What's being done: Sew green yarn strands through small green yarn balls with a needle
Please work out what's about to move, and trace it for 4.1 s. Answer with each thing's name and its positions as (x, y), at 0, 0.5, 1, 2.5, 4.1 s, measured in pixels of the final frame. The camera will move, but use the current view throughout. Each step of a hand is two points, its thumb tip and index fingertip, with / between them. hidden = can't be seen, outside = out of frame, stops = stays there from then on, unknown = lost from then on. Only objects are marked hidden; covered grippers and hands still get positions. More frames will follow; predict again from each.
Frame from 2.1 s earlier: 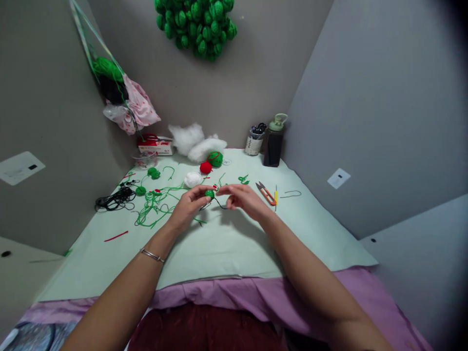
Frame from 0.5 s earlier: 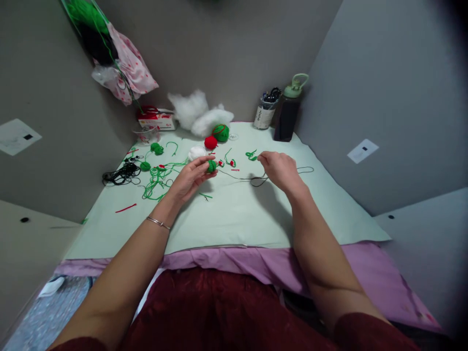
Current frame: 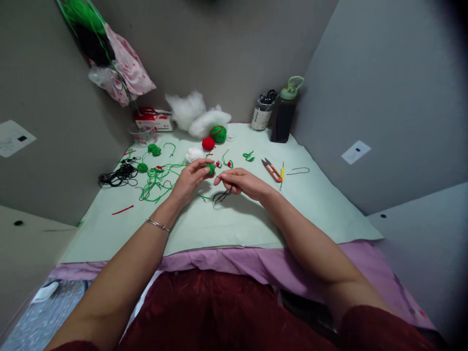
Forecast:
needle threaded with dark yarn: (220, 196) (225, 193) (223, 183) (220, 184) (262, 162)
left hand: (213, 167)/(214, 160) (215, 168)/(218, 164) (208, 162)/(211, 158) (216, 169)/(216, 164) (216, 172)/(218, 170)
right hand: (218, 173)/(215, 183) (223, 171)/(220, 178) (229, 170)/(224, 169) (219, 172)/(221, 175) (292, 126)/(291, 141)

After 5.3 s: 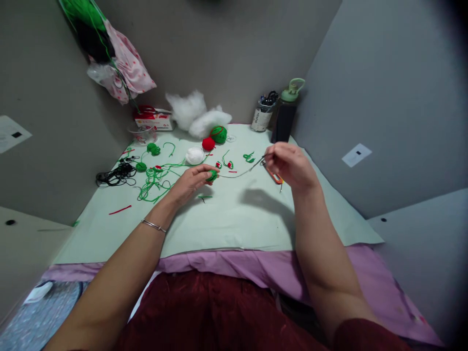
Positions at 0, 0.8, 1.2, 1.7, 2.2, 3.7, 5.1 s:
small green yarn ball: (211, 175) (214, 173) (214, 173) (216, 175) (218, 176) (216, 174) (204, 165)
needle threaded with dark yarn: (252, 168) (234, 198) (234, 198) (234, 198) (233, 198) (224, 197) (217, 175)
left hand: (215, 174)/(219, 171) (216, 179)/(216, 167) (216, 180)/(216, 168) (217, 181)/(221, 169) (218, 182)/(224, 170) (222, 179)/(219, 172) (209, 170)/(208, 161)
right hand: (272, 148)/(268, 156) (228, 173)/(224, 175) (229, 175)/(224, 178) (230, 177)/(226, 179) (227, 178)/(225, 182) (222, 175)/(221, 178) (218, 175)/(215, 184)

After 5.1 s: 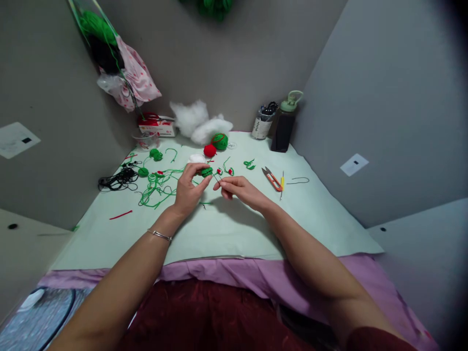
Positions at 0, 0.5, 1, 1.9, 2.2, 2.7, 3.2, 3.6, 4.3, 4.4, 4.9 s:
small green yarn ball: (206, 172) (213, 176) (214, 177) (215, 178) (215, 179) (215, 179) (215, 178) (214, 179) (211, 174) (211, 174) (215, 178)
needle threaded with dark yarn: (219, 182) (228, 199) (226, 201) (225, 203) stops
left hand: (211, 176)/(209, 168) (217, 180)/(216, 173) (219, 184)/(217, 174) (219, 184)/(218, 175) (219, 184)/(219, 175) (220, 185)/(221, 176) (220, 183)/(216, 175) (220, 184)/(219, 174) (215, 175)/(214, 171) (214, 174)/(214, 171) (221, 183)/(217, 174)
right hand: (219, 182)/(216, 191) (234, 185)/(226, 189) (233, 177)/(231, 178) (231, 181)/(229, 184) (232, 181)/(229, 185) (230, 183)/(228, 186) (228, 182)/(225, 183) (230, 182)/(229, 185) (224, 183)/(222, 183) stops

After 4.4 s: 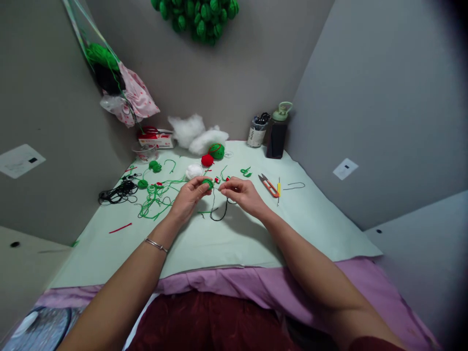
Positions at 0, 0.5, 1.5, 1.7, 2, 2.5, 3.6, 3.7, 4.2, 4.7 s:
small green yarn ball: (208, 184) (212, 187) (215, 191) (214, 191) (212, 187) (213, 190) (218, 203) (218, 206) (221, 199) (206, 198)
left hand: (211, 184)/(210, 181) (218, 192)/(214, 184) (222, 196)/(217, 189) (222, 196)/(217, 187) (218, 191)/(214, 184) (222, 195)/(216, 187) (223, 208)/(223, 202) (222, 210)/(223, 204) (225, 204)/(223, 200) (210, 191)/(212, 205)
right hand: (221, 191)/(219, 193) (219, 192)/(219, 193) (215, 196)/(221, 197) (216, 196)/(220, 197) (220, 195)/(217, 192) (219, 196)/(221, 195) (226, 189)/(228, 190) (227, 189)/(229, 190) (220, 195)/(220, 196) unknown

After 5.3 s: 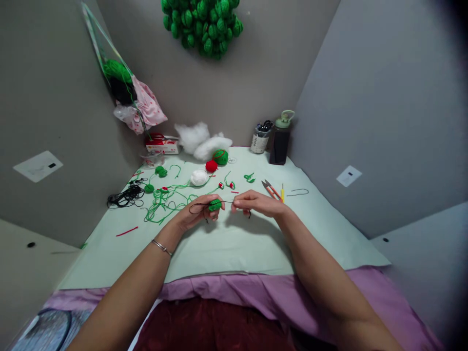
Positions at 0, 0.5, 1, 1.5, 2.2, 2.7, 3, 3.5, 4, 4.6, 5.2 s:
small green yarn ball: (214, 205) (219, 208) (215, 200) (202, 192) (218, 205) stops
needle threaded with dark yarn: (228, 202) (249, 192) (252, 190) (245, 198) (245, 198) hidden hidden hidden hidden hidden hidden
orange thread snips: (271, 190) hidden hidden hidden (267, 180) (226, 198) (226, 198) (226, 198) (226, 197) (224, 199) (227, 194)
left hand: (221, 196)/(225, 209) (224, 200)/(226, 213) (217, 193)/(221, 200) (204, 184)/(203, 184) (222, 198)/(225, 196) (226, 205)/(228, 188) stops
right hand: (233, 202)/(235, 211) (266, 164)/(271, 176) (262, 169)/(265, 178) (251, 187)/(247, 190) (268, 182)/(261, 183) (227, 199)/(233, 208) (228, 201)/(231, 209) (227, 200)/(233, 208) (228, 198)/(232, 208) (225, 199)/(230, 208) (230, 191)/(233, 201)

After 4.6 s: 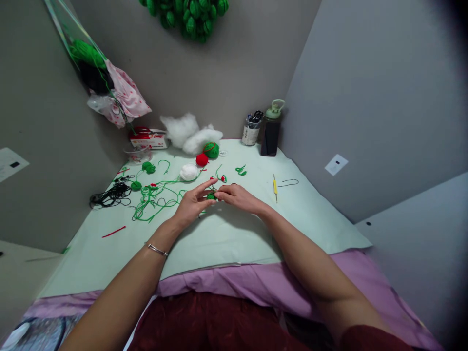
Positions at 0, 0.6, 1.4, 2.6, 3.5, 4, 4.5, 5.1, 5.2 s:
small green yarn ball: (211, 197) (211, 196) (202, 189) (151, 177) hidden hidden (158, 184) stops
needle threaded with dark yarn: hidden hidden (224, 193) (227, 188) (239, 169) (240, 171) (239, 175) (214, 196) (210, 191)
orange thread snips: (215, 193) (218, 188) (251, 181) hidden (259, 190) stops
left hand: (218, 201)/(219, 180) (218, 202)/(218, 179) (203, 183)/(206, 176) (159, 176)/(155, 173) (187, 178)/(188, 182) (169, 178)/(170, 181) (153, 165)/(154, 172) (213, 196)/(214, 197) (206, 189)/(205, 190)
right hand: (216, 193)/(221, 202) (220, 184)/(224, 195) (236, 195)/(236, 200) (246, 164)/(248, 163) (294, 157)/(296, 157) (307, 157)/(311, 162) (310, 155)/(312, 160) (212, 190)/(215, 192) (211, 192)/(215, 195)

